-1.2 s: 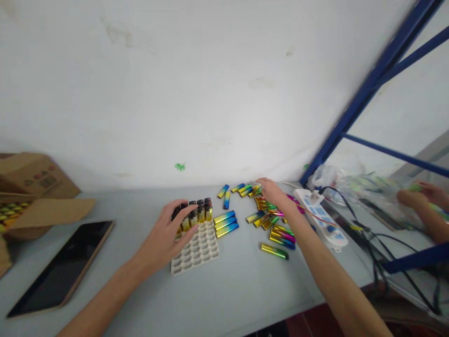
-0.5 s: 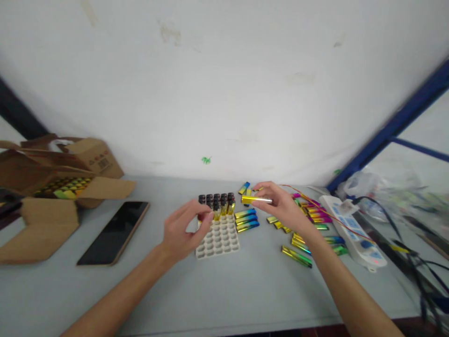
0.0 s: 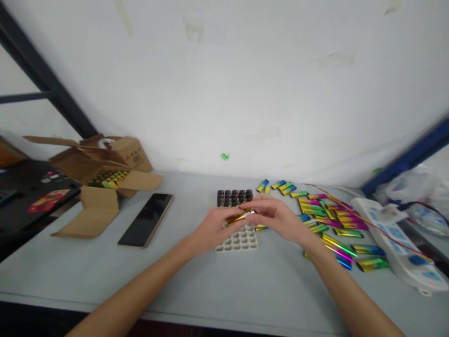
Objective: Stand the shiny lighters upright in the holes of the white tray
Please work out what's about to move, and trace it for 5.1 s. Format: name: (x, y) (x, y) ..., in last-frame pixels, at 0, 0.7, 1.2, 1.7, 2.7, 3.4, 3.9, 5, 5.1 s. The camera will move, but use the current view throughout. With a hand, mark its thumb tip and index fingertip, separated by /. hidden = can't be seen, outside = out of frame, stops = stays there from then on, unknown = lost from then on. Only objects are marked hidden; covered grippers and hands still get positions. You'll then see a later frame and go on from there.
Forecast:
gold lighter: (242, 217) (234, 211) (232, 212) (233, 208) (235, 208) (235, 206) hidden hidden hidden
left hand: (247, 220)/(246, 224) (243, 208)/(230, 225) (239, 213)/(228, 223) (245, 209)/(236, 203) (245, 211)/(246, 207) (242, 209)/(248, 203) (237, 216)/(247, 218) (252, 241)/(259, 235) (253, 241)/(260, 237)
right hand: (249, 214)/(242, 207) (269, 205)/(270, 214) (263, 212)/(256, 198) (264, 210)/(257, 203) (263, 209)/(258, 212) (280, 198)/(273, 202) (367, 209)/(358, 221) (312, 222)/(303, 221) (310, 223)/(302, 221)

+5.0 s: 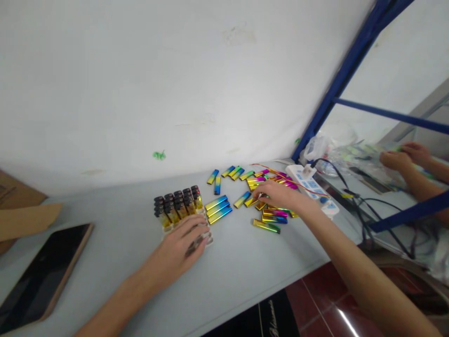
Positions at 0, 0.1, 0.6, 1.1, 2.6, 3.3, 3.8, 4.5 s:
gold lighter: (253, 200) (252, 199) (235, 206) (184, 218) (176, 219) (191, 205) (191, 207) (192, 202)
left hand: (206, 241)/(212, 232) (205, 241)/(213, 234) (204, 235)/(206, 222) (193, 219)/(193, 217) (188, 214)/(175, 234) (197, 202)/(199, 200) (202, 206)/(204, 201) (189, 212)/(186, 188)
right hand: (260, 199)/(253, 201) (259, 201)/(253, 201) (239, 205)/(238, 203) (210, 195)/(205, 194) (211, 203)/(205, 198) (220, 194)/(210, 186) (220, 192)/(213, 190) (229, 182)/(230, 190)

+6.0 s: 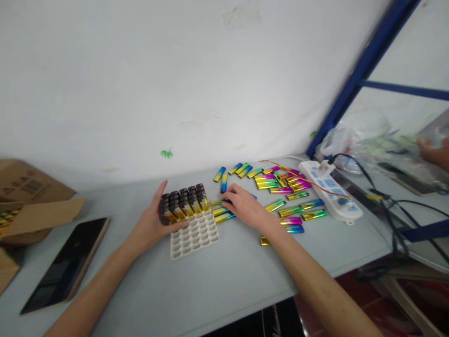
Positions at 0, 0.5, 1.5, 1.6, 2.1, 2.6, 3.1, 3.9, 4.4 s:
blue and gold lighter: (220, 202) (221, 196) (198, 219) (190, 218) (167, 222) (159, 217) (167, 214) (170, 215) (166, 214)
left hand: (187, 219)/(165, 180) (189, 216)/(165, 178) (206, 225)/(207, 218) (200, 222)/(199, 212) (176, 207)/(174, 229) (166, 202)/(174, 210) (173, 212)/(175, 208) (175, 217)/(179, 205) (181, 220)/(185, 212)
right hand: (223, 204)/(221, 202) (224, 197)/(222, 195) (207, 202)/(201, 204) (213, 195)/(207, 195) (213, 200)/(209, 203) (209, 207)/(208, 209) (199, 234)/(199, 219) (240, 187)/(239, 186) (234, 207)/(235, 203)

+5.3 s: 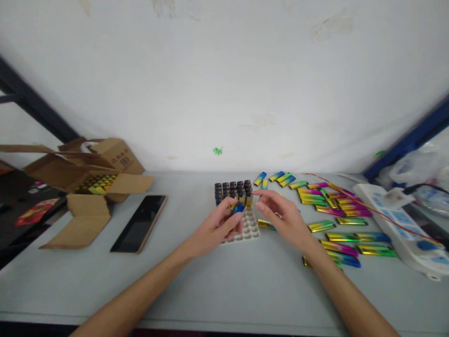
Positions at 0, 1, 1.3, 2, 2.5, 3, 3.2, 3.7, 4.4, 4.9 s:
blue and gold lighter: (236, 211) (218, 203) (221, 202) (225, 204) stops
blue and gold lighter: (267, 226) (267, 226) (267, 226) (267, 226) (270, 224) (268, 212) (254, 217) (236, 209) (224, 211) (226, 203)
left hand: (242, 214)/(241, 212) (223, 194)/(228, 201) (222, 200)/(226, 196) (228, 206)/(231, 202) (222, 200)/(223, 199) (243, 220)/(243, 218) (254, 228)/(254, 215) (242, 210)/(238, 213) (230, 199)/(226, 219) (233, 198)/(237, 203)
right hand: (257, 206)/(251, 196) (256, 207)/(250, 207) (255, 209)/(249, 211) (261, 205)/(254, 207) (278, 231)/(278, 222) (270, 214)/(267, 208) (259, 217)/(253, 209) (262, 202)/(258, 201) (257, 207)/(258, 215) (259, 205)/(259, 212)

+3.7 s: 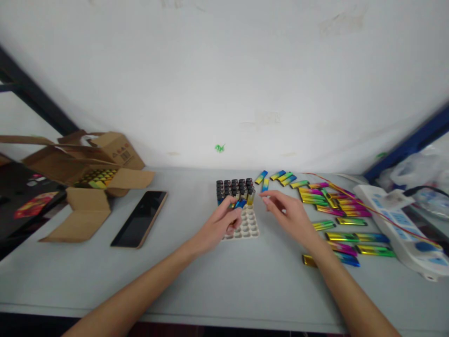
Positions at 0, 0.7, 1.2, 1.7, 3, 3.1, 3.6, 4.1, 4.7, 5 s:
blue and gold lighter: (239, 207) (226, 209) (229, 201) (233, 201) (237, 201) (237, 201) (237, 201) hidden hidden hidden
blue and gold lighter: (288, 201) (288, 201) (288, 201) (288, 201) (288, 201) (288, 201) (288, 192) (248, 218) (232, 207) (229, 209)
left hand: (245, 208)/(240, 211) (232, 197)/(228, 217) (236, 196)/(239, 201) (243, 201)/(247, 197) (234, 202)/(229, 174) (233, 203)/(223, 170) (218, 198)/(218, 187) (246, 209)/(247, 218) (245, 205)/(237, 216) (241, 204)/(229, 219)
right hand: (264, 200)/(259, 199) (259, 205)/(260, 213) (260, 203)/(261, 210) (265, 199)/(264, 204) (309, 184)/(307, 194) (300, 192)/(296, 193) (289, 196)/(287, 194) (256, 219)/(253, 206) (266, 201)/(259, 193) (265, 202)/(258, 194)

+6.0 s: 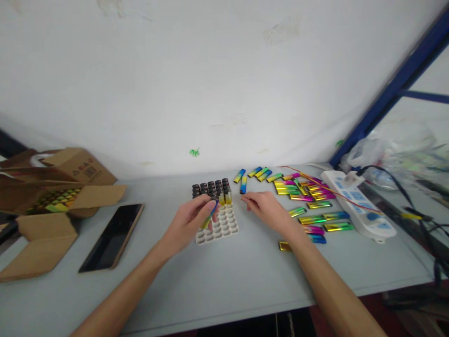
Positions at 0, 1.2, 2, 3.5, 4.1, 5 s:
blue and gold lighter: (209, 215) (217, 200) (221, 198) (219, 203) (219, 203) hidden
blue and gold lighter: (243, 184) (243, 184) (243, 185) (230, 222) (211, 216) (222, 206)
left hand: (216, 204)/(214, 212) (223, 197)/(222, 194) (217, 202)/(219, 189) (232, 219)/(233, 228) (214, 197)/(213, 222) (223, 199)/(225, 207)
right hand: (243, 200)/(242, 207) (275, 178)/(271, 179) (244, 199)/(239, 190) (235, 219)/(228, 210) (247, 195)/(250, 204) (253, 190)/(251, 196)

